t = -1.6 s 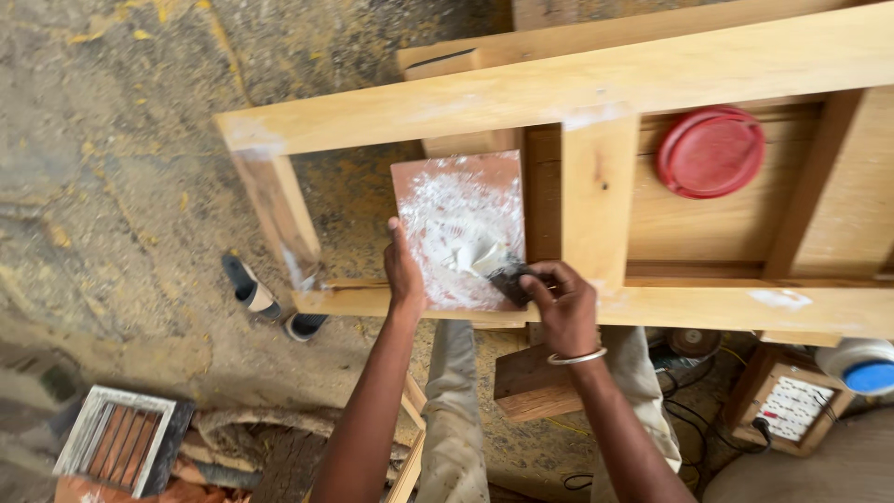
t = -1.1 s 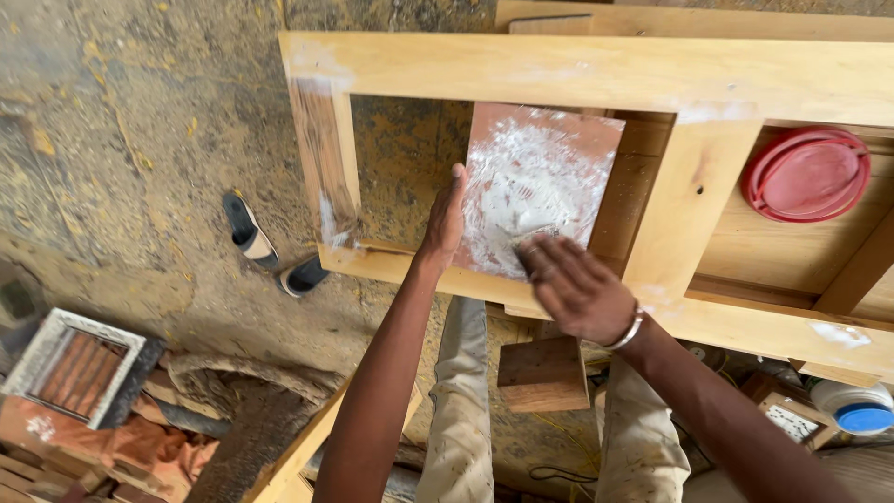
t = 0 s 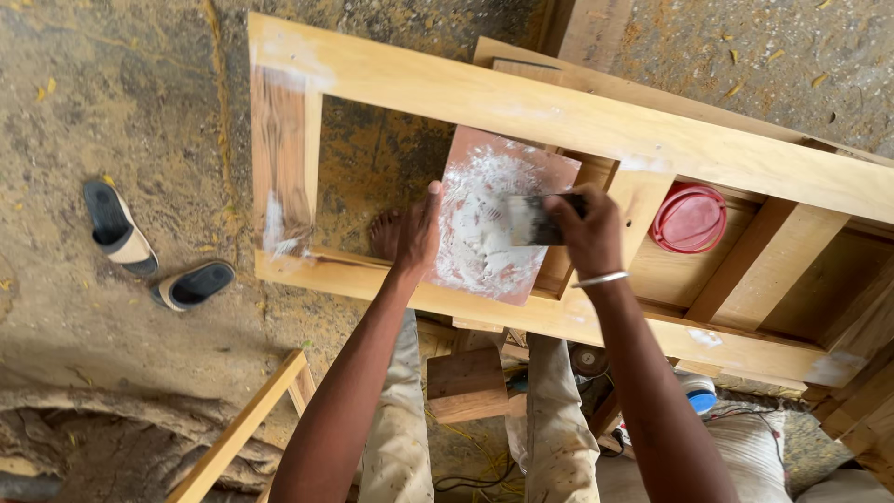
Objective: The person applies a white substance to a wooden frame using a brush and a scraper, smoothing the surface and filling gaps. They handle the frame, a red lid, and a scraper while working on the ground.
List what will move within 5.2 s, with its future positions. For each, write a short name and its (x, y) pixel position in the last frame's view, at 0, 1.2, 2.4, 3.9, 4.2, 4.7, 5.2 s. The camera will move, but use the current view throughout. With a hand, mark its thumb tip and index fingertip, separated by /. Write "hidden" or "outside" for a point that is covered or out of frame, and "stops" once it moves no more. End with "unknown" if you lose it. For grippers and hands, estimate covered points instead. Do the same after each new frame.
reddish square tile with white putty: (497, 215) (469, 201) (785, 292) (729, 188) stops
flat metal scraper: (539, 219) (724, 214) stops
round red lid: (687, 218) (687, 218) (647, 157) (664, 181) (652, 183) (662, 203) (693, 172)
left hand: (430, 195)/(447, 196) (488, 139)/(436, 156) (639, 197)/(696, 162) (662, 223)/(696, 173) (657, 226)/(687, 176) (652, 240)/(699, 195) (676, 295)/(692, 269)
right hand: (548, 200)/(566, 203) (584, 326)/(580, 325) (841, 329)/(810, 328) (778, 236)/(763, 235) (742, 279)/(729, 269) (671, 355)/(660, 346) (610, 374)/(602, 370)

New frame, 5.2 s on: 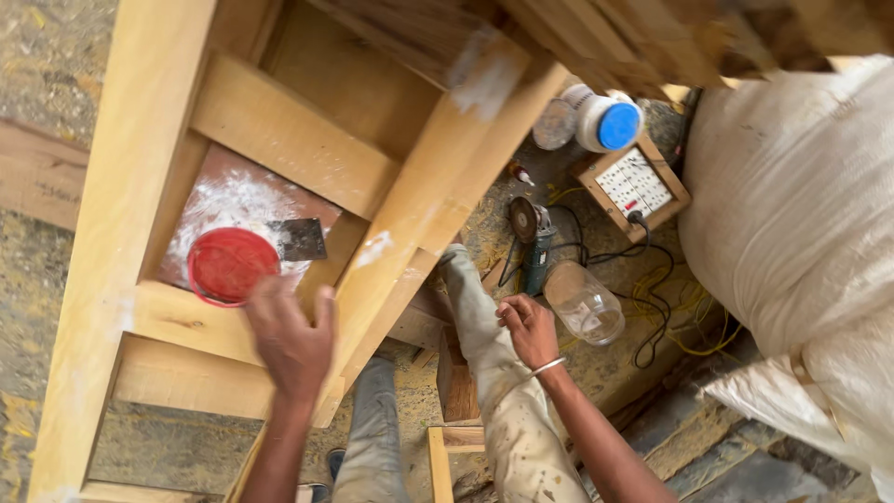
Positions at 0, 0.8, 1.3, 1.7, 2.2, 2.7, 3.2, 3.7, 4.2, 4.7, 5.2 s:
small amber glue bottle with white nozzle: (520, 173) (520, 173) hidden hidden hidden hidden hidden hidden (391, 346) (361, 357) (398, 311)
dark brown wooden block: (455, 377) (462, 366) (385, 332) (368, 340) (375, 325) (375, 325) hidden hidden hidden hidden hidden
left hand: (327, 290)/(293, 274) (398, 288)/(349, 250) (384, 279)/(337, 245) (383, 281)/(337, 250) (383, 289)/(332, 254) (390, 272)/(334, 239) (381, 276)/(322, 238) (360, 281)/(282, 252) (326, 499)/(280, 475) (243, 467)/(234, 458) (219, 292)/(225, 292)
right hand: (503, 307)/(501, 308) (511, 238)/(511, 230) (373, 124)/(376, 115) (392, 137)/(395, 128) (473, 133)/(477, 124) (421, 37)/(426, 30) (451, 32)/(456, 25) (545, 120)/(552, 114) (387, 394)/(369, 374) (354, 430)/(333, 397) (380, 389)/(365, 358)

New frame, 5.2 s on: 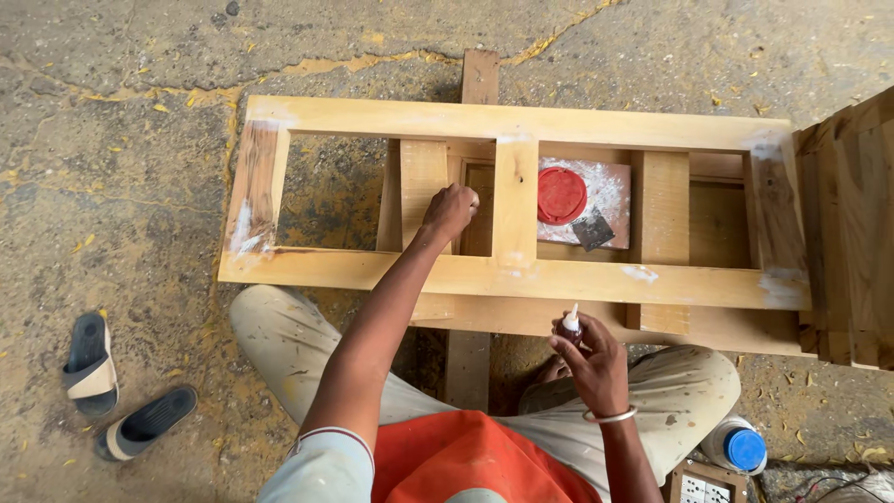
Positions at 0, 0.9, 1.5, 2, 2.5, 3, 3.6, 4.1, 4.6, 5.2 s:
small amber glue bottle with white nozzle: (570, 328) (557, 229) (547, 178) (539, 171) (595, 182) (748, 206) (761, 201) (756, 194) (761, 192) (672, 209)
left hand: (470, 209)/(469, 213) (434, 211)/(402, 183) (432, 209)/(408, 183) (430, 207)/(407, 182) (429, 202)/(405, 178) (424, 205)/(397, 179) stops
right hand: (552, 339)/(563, 316) (546, 240)/(560, 224) (547, 189)/(550, 183) (538, 173)/(547, 173) (582, 191)/(591, 182) (732, 215)/(750, 211) (749, 211)/(766, 209) (753, 203)/(764, 200) (757, 199)/(766, 200) (661, 215)/(669, 204)

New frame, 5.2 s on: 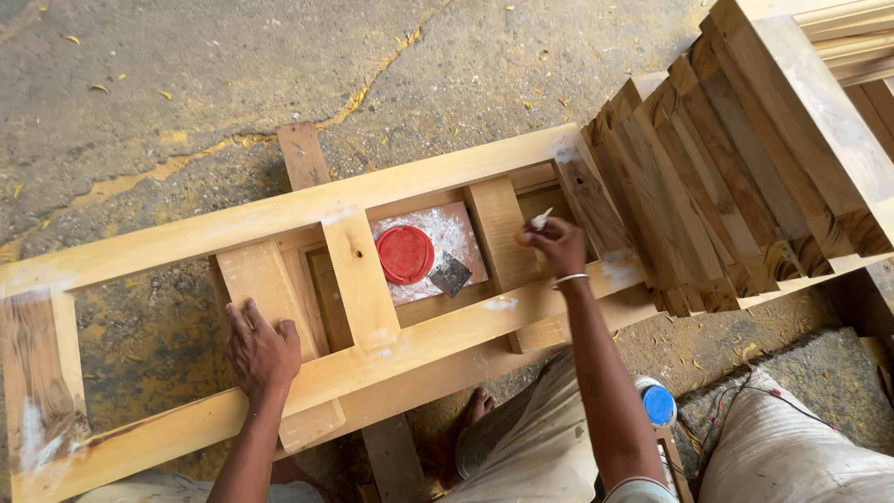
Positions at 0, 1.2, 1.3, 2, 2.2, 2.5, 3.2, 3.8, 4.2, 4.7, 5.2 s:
left hand: (281, 319)/(242, 299) (266, 331)/(243, 337) (271, 329)/(248, 334) (244, 303)/(219, 291) (259, 309)/(229, 291) (259, 309)/(226, 292) (251, 319)/(210, 306) (262, 323)/(221, 311) stops
right hand: (527, 235)/(530, 222) outside outside (599, 453)/(597, 459) (614, 463)/(611, 470) (592, 417)/(591, 426) (353, 250)/(359, 254) (352, 246)/(361, 248) (348, 246)/(360, 252) (345, 249)/(369, 255) (348, 249)/(369, 255)

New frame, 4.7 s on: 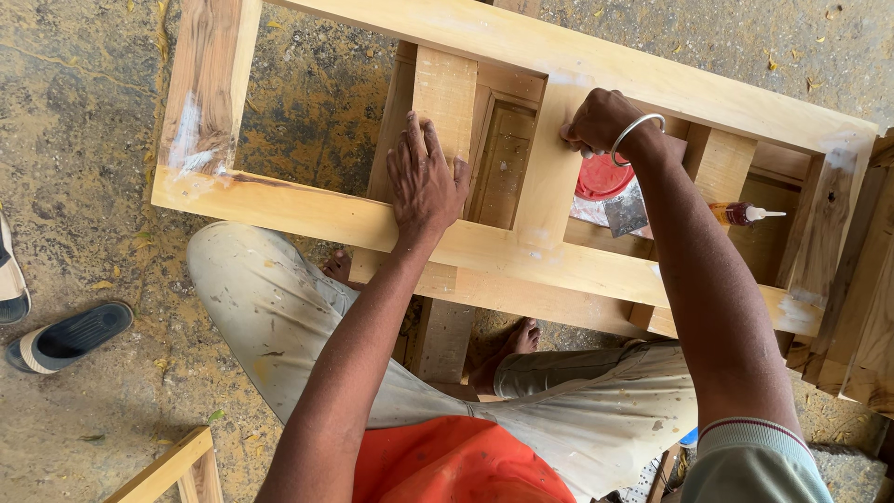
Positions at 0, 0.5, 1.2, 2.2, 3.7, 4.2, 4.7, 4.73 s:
right hand: (565, 131)/(590, 151) (568, 132)/(589, 152) (582, 113)/(593, 136) (814, 181)/(814, 198) (830, 184)/(823, 195) (844, 193)/(827, 169) (823, 189)/(825, 183) (823, 188)/(825, 182)

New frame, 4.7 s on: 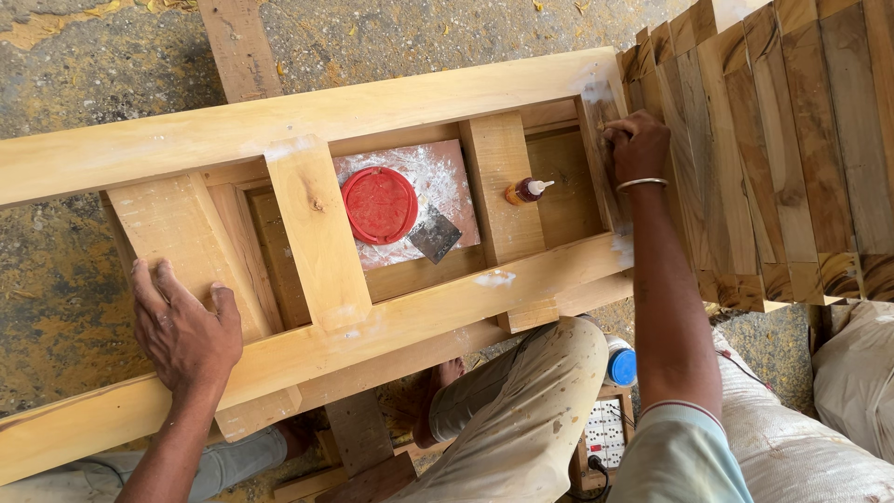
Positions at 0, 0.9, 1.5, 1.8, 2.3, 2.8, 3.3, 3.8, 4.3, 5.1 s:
left hand: (216, 287)/(154, 262) (216, 286)/(156, 263) (229, 285)/(168, 263) (230, 283)/(170, 261) (235, 283)/(175, 262) (235, 284)/(178, 261) (231, 283)/(176, 261) (229, 282)/(173, 258) (227, 276)/(174, 254) (225, 274)/(169, 250)
right hand: (612, 131)/(611, 125) (613, 147)/(610, 127) (622, 125)/(628, 102) (377, 232)/(361, 201) (345, 213)/(333, 208) (367, 211)/(330, 202) (377, 224)/(333, 202) (394, 212)/(346, 187) (403, 182)/(348, 151) (382, 207)/(327, 186)

